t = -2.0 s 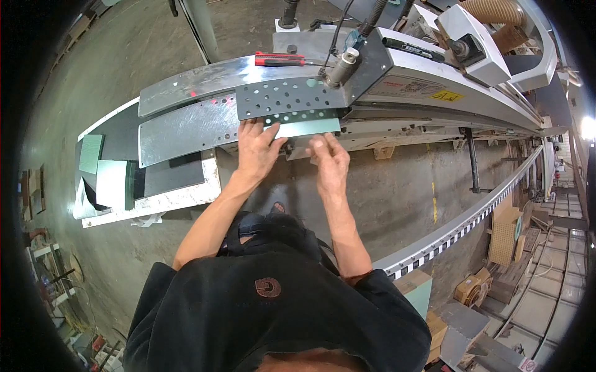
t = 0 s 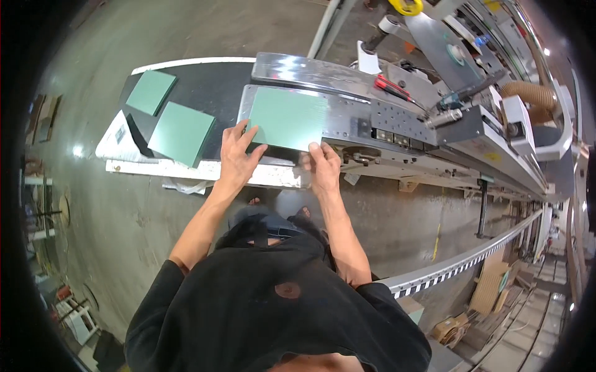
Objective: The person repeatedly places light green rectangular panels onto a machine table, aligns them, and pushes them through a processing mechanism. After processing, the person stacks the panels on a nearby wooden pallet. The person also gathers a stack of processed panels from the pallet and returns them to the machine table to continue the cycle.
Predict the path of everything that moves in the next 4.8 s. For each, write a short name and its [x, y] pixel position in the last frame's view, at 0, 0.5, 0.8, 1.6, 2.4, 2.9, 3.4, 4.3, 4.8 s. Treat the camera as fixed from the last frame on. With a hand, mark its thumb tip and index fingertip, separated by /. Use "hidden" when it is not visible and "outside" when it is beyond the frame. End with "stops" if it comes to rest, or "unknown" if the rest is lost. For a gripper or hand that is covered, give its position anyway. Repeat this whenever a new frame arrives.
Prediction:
light green panel: [288, 118] [314, 112] [310, 112] [314, 112] [411, 132] [449, 155] [466, 173] [466, 173] hidden
light green panel: [181, 134] [181, 134] [181, 134] [181, 134] [181, 134] [181, 134] [181, 134] [189, 139] [285, 119]
left hand: [264, 149]/[257, 128] [265, 130]/[261, 114] [262, 129]/[259, 112] [263, 132]/[260, 117] [345, 147]/[345, 131] [403, 159]/[406, 146] [326, 166]/[328, 156] [182, 166]/[171, 156] [259, 148]/[254, 129]
right hand: [312, 145]/[309, 145] [292, 153]/[312, 138] [282, 146]/[307, 132] [285, 149]/[304, 134] [370, 161]/[381, 151] [418, 168]/[425, 163] [367, 174]/[366, 165] [219, 157]/[220, 153] [317, 144]/[313, 139]

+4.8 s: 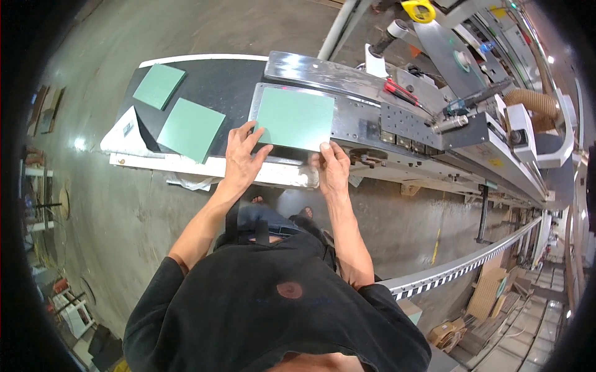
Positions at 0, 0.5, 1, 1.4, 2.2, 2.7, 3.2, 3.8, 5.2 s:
light green panel: [294, 119] [308, 111] [315, 113] [319, 114] [384, 125] [441, 150] [460, 172] [460, 172] hidden
light green panel: [191, 129] [191, 129] [191, 129] [191, 129] [191, 129] [191, 129] [191, 129] [198, 127] [304, 111]
left hand: [266, 148]/[262, 129] [266, 132]/[263, 117] [264, 130]/[263, 114] [265, 130]/[264, 115] [326, 144]/[328, 129] [391, 159]/[395, 147] [387, 183]/[395, 173] [181, 142]/[168, 133] [274, 135]/[270, 118]
right hand: [323, 145]/[320, 140] [293, 152]/[304, 141] [295, 145]/[303, 132] [296, 145]/[303, 133] [360, 157]/[362, 149] [416, 169]/[416, 163] [400, 177]/[400, 170] [233, 163]/[237, 152] [310, 155]/[317, 145]

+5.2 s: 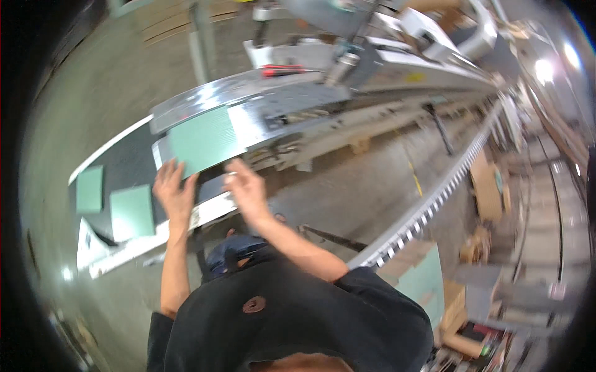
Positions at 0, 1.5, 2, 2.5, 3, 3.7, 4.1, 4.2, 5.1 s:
light green panel: [205, 140] [270, 116] [323, 108] [353, 109] [376, 115] hidden hidden hidden hidden
light green panel: [131, 213] [131, 213] [131, 213] [131, 213] [134, 211] [150, 228] [197, 165] [203, 146] [214, 137]
left hand: [194, 175]/[183, 163] [252, 154]/[243, 138] [306, 138]/[301, 124] [334, 125]/[332, 111] [130, 212]/[117, 210] [149, 252]/[134, 251] [190, 187]/[171, 178] [201, 177]/[183, 165] [194, 173]/[184, 156]
right hand: [232, 176]/[235, 162] [280, 151]/[288, 140] [331, 136]/[334, 128] [355, 124]/[360, 116] [235, 215]/[231, 205] [186, 224]/[182, 207] [241, 172]/[243, 157] [248, 157]/[252, 144] [214, 175]/[226, 158]

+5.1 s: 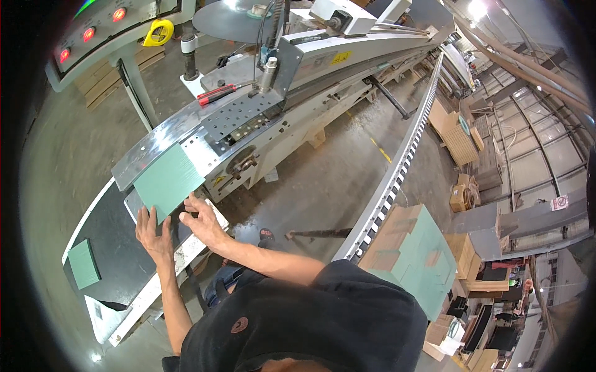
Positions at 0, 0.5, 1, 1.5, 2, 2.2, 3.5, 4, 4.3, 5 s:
light green panel: [169, 182] [166, 183] [174, 173] [222, 131] [284, 99] [294, 98] [240, 99] hidden hidden hidden
light green panel: [83, 264] [83, 264] [83, 264] [83, 264] [83, 264] [83, 264] [92, 260] [149, 208] [157, 193] [158, 192]
left hand: [165, 220]/[151, 209] [166, 220]/[153, 208] [175, 213]/[161, 202] [215, 179]/[202, 166] [266, 138]/[259, 126] [277, 136]/[271, 122] [107, 281]/[101, 284] [157, 245]/[143, 232] [157, 231]/[146, 220] [156, 233]/[146, 219]
right hand: [182, 216]/[189, 196] [184, 216]/[189, 196] [192, 211]/[197, 189] [235, 171]/[240, 153] [282, 133]/[287, 123] [293, 126]/[296, 116] [107, 254]/[100, 236] [190, 199]/[198, 188] [201, 197]/[209, 189] [182, 220]/[190, 199]

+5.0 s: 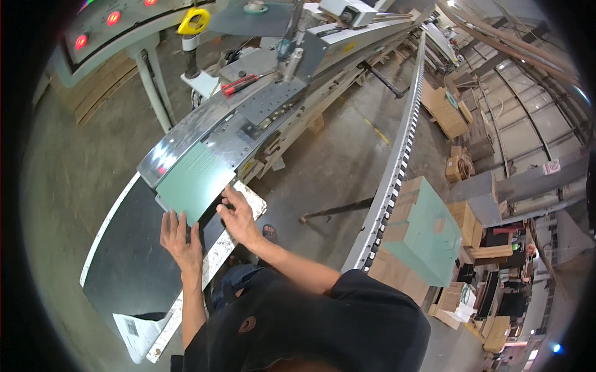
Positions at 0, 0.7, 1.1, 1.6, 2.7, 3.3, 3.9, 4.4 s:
light green panel: [195, 182] [234, 141] [273, 112] [310, 94] hidden hidden hidden hidden
left hand: [194, 226]/[182, 213] [232, 183]/[223, 169] [265, 148]/[258, 134] [291, 125]/[288, 110] [288, 323]/[295, 320] [345, 335]/[347, 334] [371, 306]/[375, 306] [411, 286]/[410, 287]
right hand: [220, 208]/[225, 186] [258, 163]/[261, 148] [288, 132]/[290, 119] [308, 112]/[316, 104] [305, 284]/[306, 274] [382, 308]/[382, 301] [408, 282]/[409, 277] [417, 272]/[414, 268]

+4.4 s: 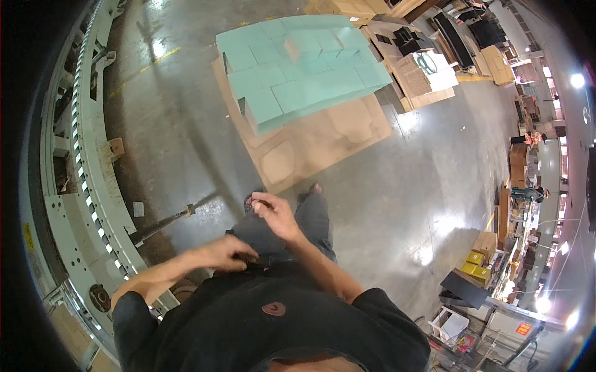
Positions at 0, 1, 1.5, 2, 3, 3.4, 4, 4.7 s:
stack of light green panels: [350, 40] [350, 40] [350, 40] [350, 40] [357, 56] [356, 62] [361, 68] [398, 34]
left hand: [247, 263]/[256, 252] [322, 107]/[312, 115] [346, 72]/[340, 77] [356, 48]/[349, 59] [364, 58]/[359, 68] [361, 62]/[354, 73] [365, 67]/[358, 76] [419, 38]/[384, 23]
right hand: [257, 205]/[255, 196] [351, 99]/[345, 106] [381, 78]/[376, 84] [353, 26]/[348, 30] [355, 47]/[344, 49] [354, 53]/[346, 53] [362, 60]/[350, 58] [405, 50]/[398, 44]

